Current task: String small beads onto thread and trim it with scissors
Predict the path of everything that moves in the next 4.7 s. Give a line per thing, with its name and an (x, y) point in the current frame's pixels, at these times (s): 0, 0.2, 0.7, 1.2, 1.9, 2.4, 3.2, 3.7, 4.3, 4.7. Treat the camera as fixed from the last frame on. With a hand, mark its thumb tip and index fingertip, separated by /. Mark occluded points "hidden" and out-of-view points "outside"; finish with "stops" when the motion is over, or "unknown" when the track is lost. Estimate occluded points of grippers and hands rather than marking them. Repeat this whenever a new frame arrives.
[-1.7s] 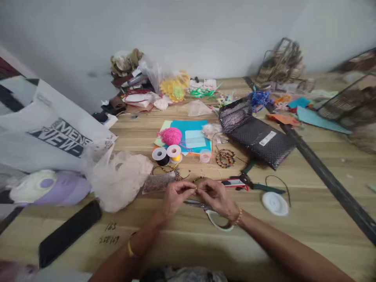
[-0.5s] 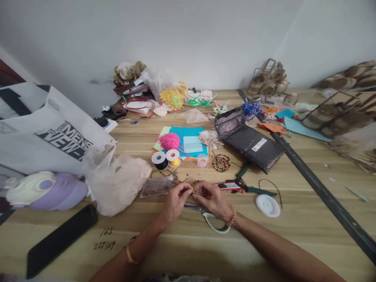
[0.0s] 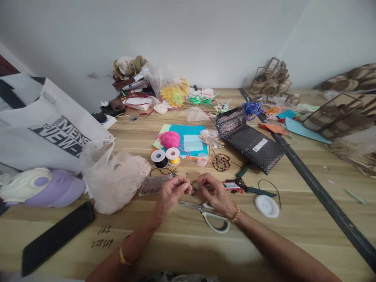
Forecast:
left hand: (190, 184)/(189, 187) (194, 185)/(194, 188) (200, 182)/(202, 181) (178, 178)/(182, 179) (176, 187)/(177, 190) (176, 187)/(177, 190) (175, 186)/(176, 189) (176, 187)/(177, 188) (179, 185)/(181, 189) (189, 187)/(188, 188)
right hand: (200, 187)/(198, 186) (200, 189)/(196, 184) (205, 186)/(206, 188) (208, 174)/(211, 179) (202, 183)/(203, 187) (208, 176)/(209, 181) (208, 175)/(209, 180) (208, 176)/(209, 180) (208, 176)/(210, 180) (204, 186)/(205, 189)

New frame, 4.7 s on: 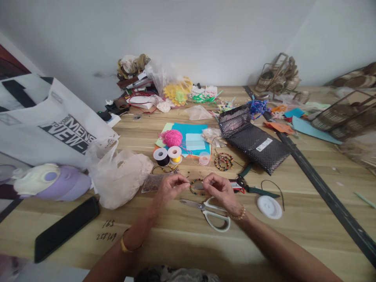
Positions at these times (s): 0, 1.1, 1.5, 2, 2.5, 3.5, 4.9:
left hand: (190, 185)/(189, 186) (196, 187)/(195, 188) stops
right hand: (204, 185)/(206, 188) (198, 189)/(201, 193) (198, 189)/(200, 193) (198, 189)/(200, 192) (197, 190)/(199, 188) (196, 189)/(198, 187) (198, 190)/(198, 194)

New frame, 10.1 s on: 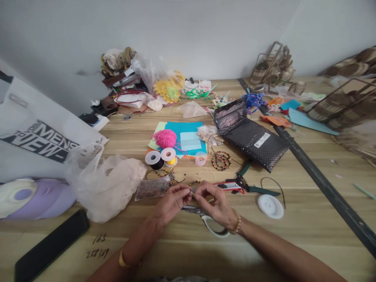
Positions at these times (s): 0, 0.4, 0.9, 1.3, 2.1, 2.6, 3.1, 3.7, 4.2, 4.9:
white-handled scissors: (204, 216) (204, 216) (204, 216) (204, 216) (204, 216) (204, 216) (204, 216) (204, 216) (206, 219) (225, 228)
thread strung with small beads: (193, 190) (193, 190) (194, 190) (194, 189) (194, 189) (194, 189) (193, 196) (195, 201) (187, 204) (191, 190)
left hand: (190, 192)/(190, 189) (190, 193)/(190, 190) (191, 194)/(190, 191) (191, 193)/(190, 191) (192, 195)/(191, 192) (192, 193)/(192, 191) (195, 192)/(195, 192) (196, 197)/(194, 198) (190, 194)/(190, 197) (195, 201)/(194, 205)
right hand: (196, 195)/(198, 201) (196, 195)/(197, 201) (196, 195)/(198, 200) (196, 195)/(198, 200) (196, 195)/(198, 200) (198, 191)/(199, 196) (198, 192)/(198, 195) (203, 200)/(202, 198) (217, 224)/(201, 211) (222, 252)/(216, 208)

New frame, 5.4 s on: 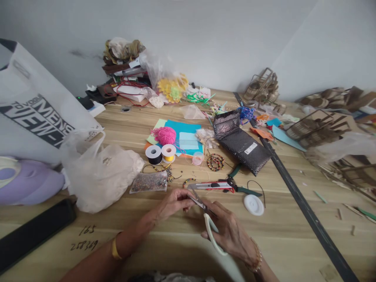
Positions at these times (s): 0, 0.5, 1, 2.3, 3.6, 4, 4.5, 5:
left hand: (198, 203)/(197, 205) (198, 206)/(197, 206) (197, 207)/(197, 206) (196, 206)/(197, 204) (195, 198)/(193, 200) stops
right hand: (202, 232)/(200, 201) (202, 231)/(198, 204) (205, 229)/(198, 206) (204, 226)/(200, 203) (203, 222)/(199, 202) stops

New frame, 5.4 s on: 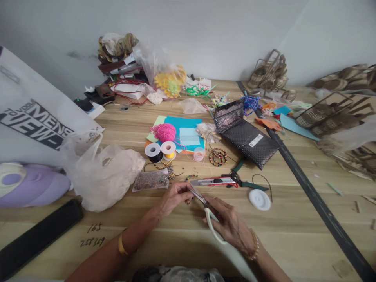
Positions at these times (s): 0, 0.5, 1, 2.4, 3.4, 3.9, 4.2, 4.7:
white-handled scissors: (209, 208) (211, 209) (223, 213) stops
thread strung with small beads: (191, 180) (191, 182) (189, 188) (192, 186) (192, 184) stops
left hand: (197, 194)/(196, 197) (197, 194)/(194, 197) (194, 187)/(192, 190) (192, 184)/(192, 185) (188, 182)/(189, 181) stops
right hand: (205, 219)/(201, 198) (208, 217)/(202, 198) (231, 217)/(218, 202) (195, 185)/(194, 189) (195, 183)/(191, 185) (195, 184)/(194, 185) (195, 183)/(195, 187) (194, 185)/(196, 188)

